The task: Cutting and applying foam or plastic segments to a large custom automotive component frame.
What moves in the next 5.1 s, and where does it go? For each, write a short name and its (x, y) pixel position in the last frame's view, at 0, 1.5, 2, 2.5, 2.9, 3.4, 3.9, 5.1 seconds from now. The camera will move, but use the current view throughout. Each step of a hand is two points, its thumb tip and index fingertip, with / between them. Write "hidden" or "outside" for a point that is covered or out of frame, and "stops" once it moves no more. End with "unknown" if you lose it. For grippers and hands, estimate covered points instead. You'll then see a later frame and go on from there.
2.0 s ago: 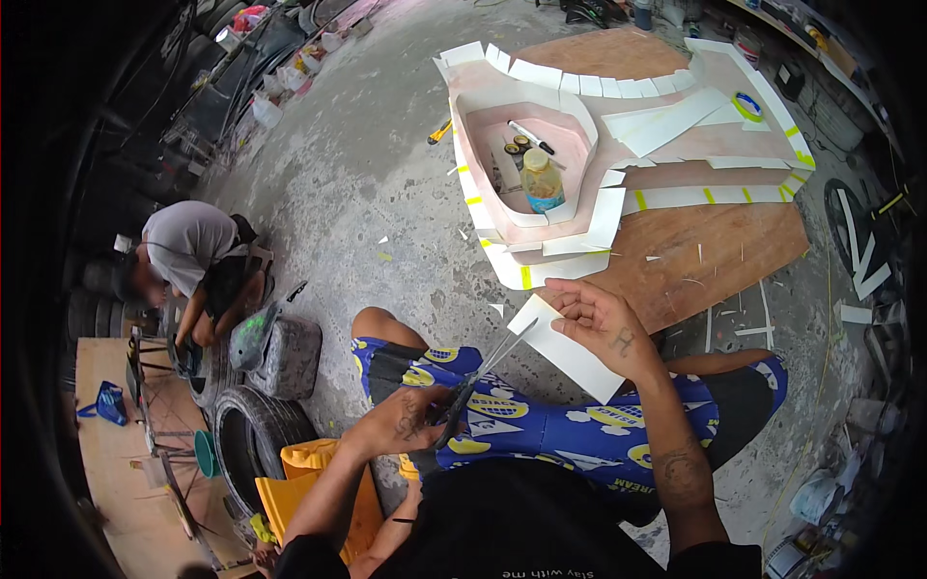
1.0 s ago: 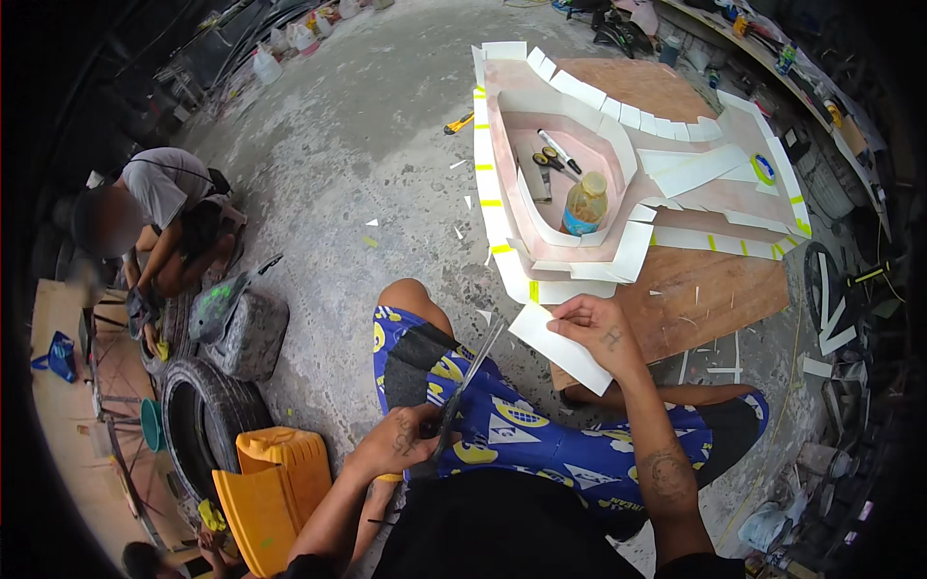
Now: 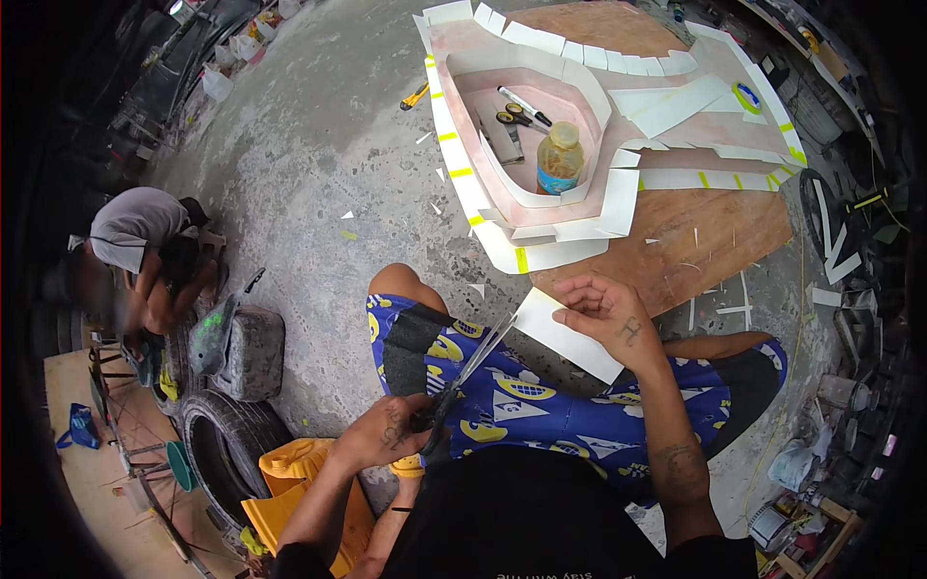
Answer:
large scissors with black and red handles: (456, 385) (483, 382) (487, 387) (488, 386) (485, 367) (476, 352) (475, 357) (474, 374)
white rectangular plastic sheet: (566, 337) (554, 357) (554, 353) (553, 352) (546, 331) (537, 324) (534, 327) (534, 340)
left hand: (440, 438)/(438, 409) (484, 428)/(471, 415) (485, 427)/(474, 416) (481, 428)/(470, 417) (481, 409)/(467, 409) (468, 395)/(452, 398) (465, 398)/(452, 398) (459, 413)/(460, 405)
right hand: (558, 315)/(558, 291) (542, 334)/(535, 290) (538, 322)/(538, 309) (541, 313)/(538, 312) (528, 294)/(527, 291) (520, 285)/(519, 288) (519, 288)/(518, 289) (503, 297)/(502, 297)

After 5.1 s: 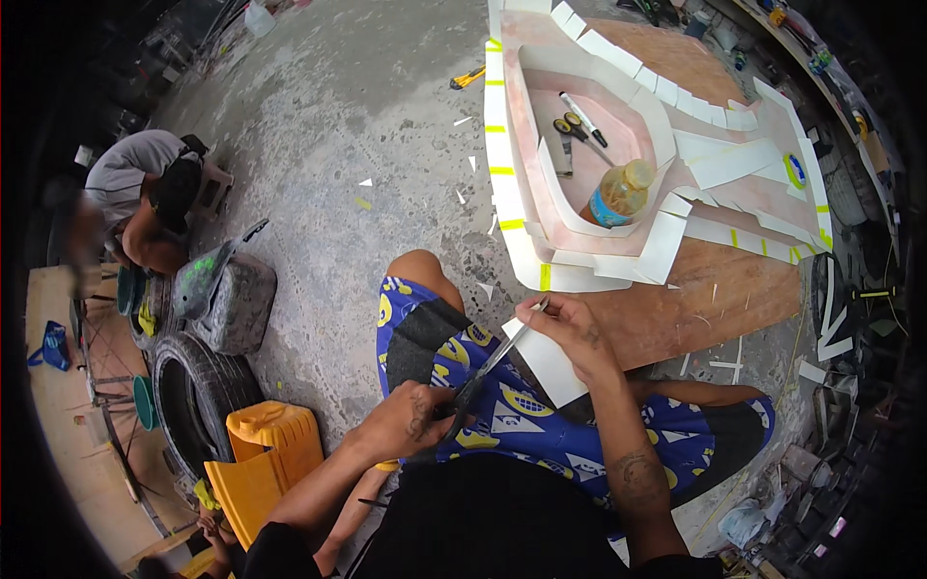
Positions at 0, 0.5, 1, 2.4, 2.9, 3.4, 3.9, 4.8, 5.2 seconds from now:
large scissors with black and red handles: (475, 381) (478, 379) (466, 384) (579, 332) stops
white rectangular plastic sheet: (546, 362) (546, 371) (580, 372) (671, 323) stops
small white plastic segment: hidden hidden (566, 294) (538, 371) (527, 381) (545, 258) (572, 268) (558, 270) (559, 272)
left hand: (455, 419)/(456, 411) (450, 421)/(453, 413) (430, 430)/(430, 419) (527, 349)/(538, 334) (520, 368)/(528, 359) (533, 266)/(537, 262) (557, 264)/(558, 264) stops
right hand: (525, 312)/(522, 310) (519, 322)/(517, 322) (576, 295)/(579, 298) (541, 371)/(552, 331) (529, 383)/(535, 349) (569, 306)/(585, 284) (571, 282)/(576, 272) (564, 283)/(568, 271) (558, 287)/(568, 275)

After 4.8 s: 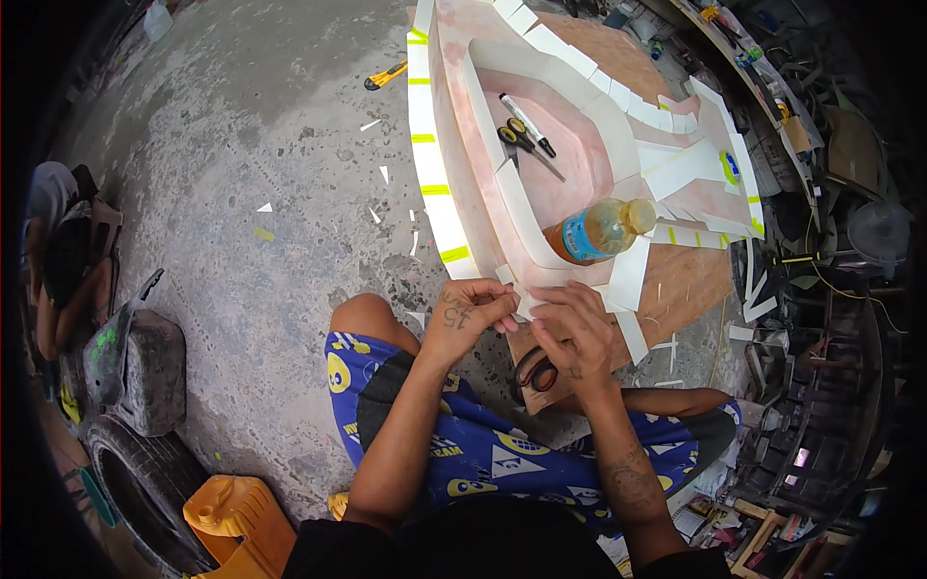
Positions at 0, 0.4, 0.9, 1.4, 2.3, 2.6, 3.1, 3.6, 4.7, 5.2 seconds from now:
left hand: (514, 299)/(518, 300) (514, 298)/(518, 300) (514, 296)/(519, 297) (514, 298)/(515, 306) (508, 295)/(498, 291) (510, 295)/(491, 272) (506, 291)/(484, 253) (510, 289)/(457, 200) (513, 287)/(460, 197) (510, 296)/(466, 199)
right hand: (535, 320)/(540, 309) (528, 325)/(538, 312) (527, 321)/(537, 307) (525, 327)/(535, 311) (526, 322)/(534, 298) (527, 321)/(534, 296) (525, 321)/(524, 289) stops

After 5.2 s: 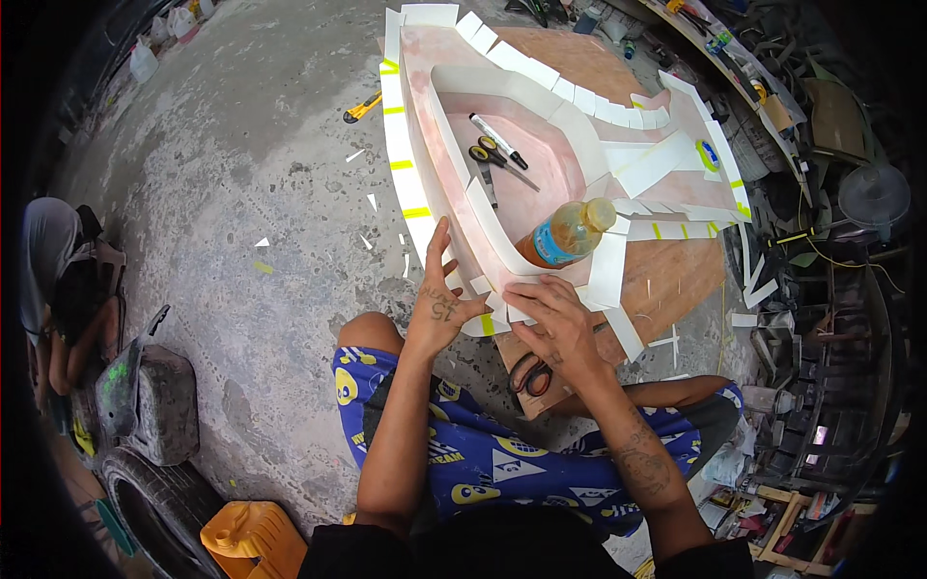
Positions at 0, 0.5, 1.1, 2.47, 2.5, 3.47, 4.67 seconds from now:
small white plastic segment: (497, 307) (496, 303) (492, 303) (507, 296) (506, 297) (513, 291) (510, 282)
left hand: (494, 308)/(444, 219) (481, 297)/(430, 198) (478, 294)/(427, 192) (511, 290)/(512, 294) (511, 290)/(512, 295) (514, 291)/(509, 307) (499, 275)/(514, 302)
right hand: (517, 325)/(509, 294) (515, 322)/(508, 299) (509, 324)/(501, 297) (524, 299)/(527, 284) (524, 300)/(527, 285) (525, 316)/(534, 295) (525, 299)/(531, 281)

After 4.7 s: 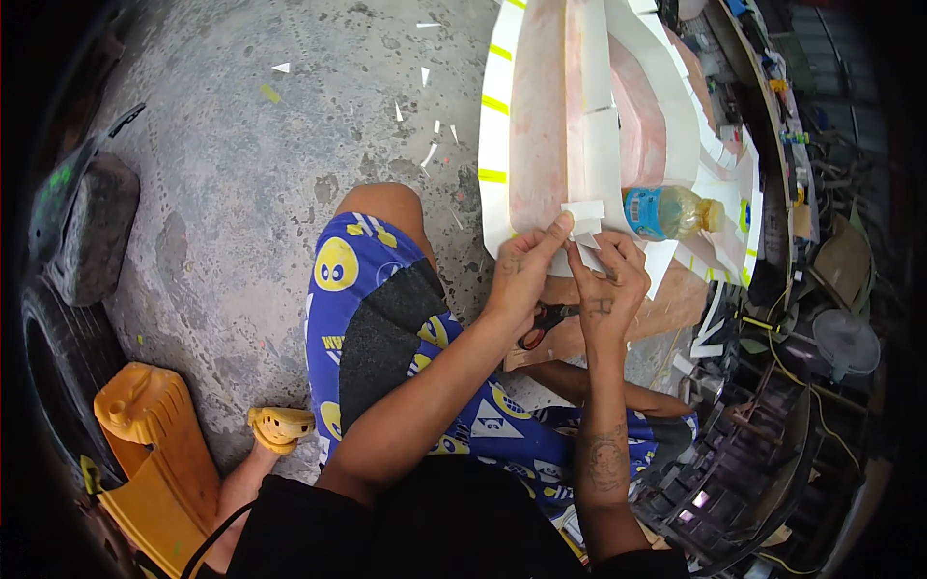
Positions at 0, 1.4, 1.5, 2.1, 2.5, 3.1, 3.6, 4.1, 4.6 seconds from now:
plastic glue bottle with blue label: (665, 213) (665, 213) (665, 213) (665, 213) (662, 222) (673, 201) (830, 386) (719, 453) (715, 460)
left hand: (564, 213)/(559, 247) (565, 220)/(568, 280) (554, 217)/(560, 276) (476, 174)/(483, 198) (687, 214)/(717, 208) (679, 199)/(702, 190) (852, 436)/(901, 379) (693, 463)/(736, 427) (658, 439)/(692, 411)
right hand: (572, 250)/(588, 235) (585, 259)/(597, 238) (583, 259)/(596, 236) (611, 299)/(642, 268) (621, 219)/(661, 190) (635, 186)/(682, 167) (791, 389)/(868, 354) (675, 453)/(738, 406) (693, 491)/(703, 439)

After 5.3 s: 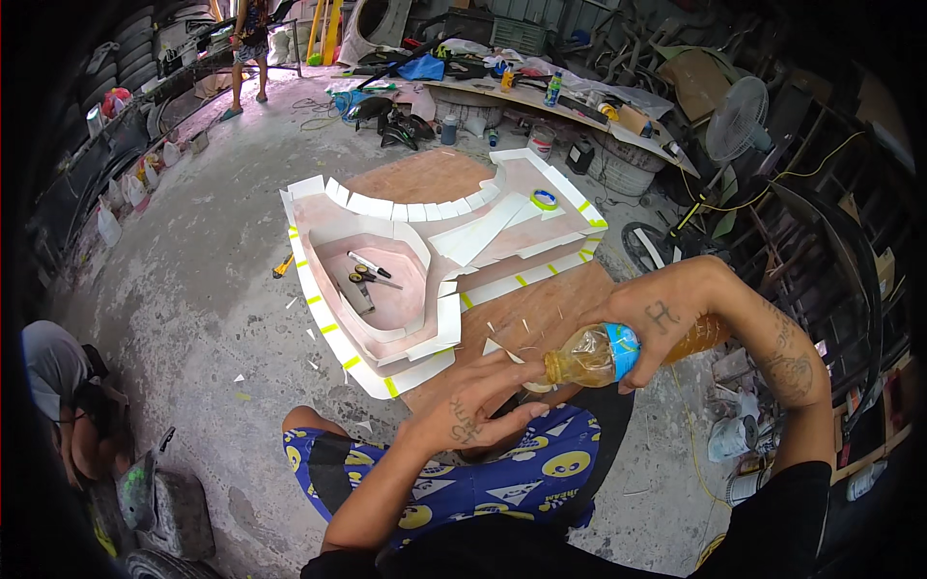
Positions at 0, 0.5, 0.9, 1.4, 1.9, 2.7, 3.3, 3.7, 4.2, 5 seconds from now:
plastic glue bottle with blue label: (611, 353) (594, 358) (492, 400) (444, 418) (414, 404) (410, 432) (472, 430) (467, 434) (468, 436) hidden
left hand: (535, 403)/(545, 366) (508, 426)/(528, 377) (415, 442)/(425, 371) (385, 463)/(402, 378) (362, 468)/(368, 374) (275, 484)/(270, 393) (380, 381)/(363, 347) (385, 377)/(367, 340) (391, 384)/(369, 343) (397, 385)/(371, 347)
right hand: (628, 390)/(586, 351) (610, 401)/(560, 362) (512, 439)/(464, 402) (455, 456)/(410, 407) (414, 448)/(389, 378) (400, 453)/(396, 405) (464, 450)/(468, 397) (460, 457)/(464, 405) (462, 461)/(462, 408) unknown

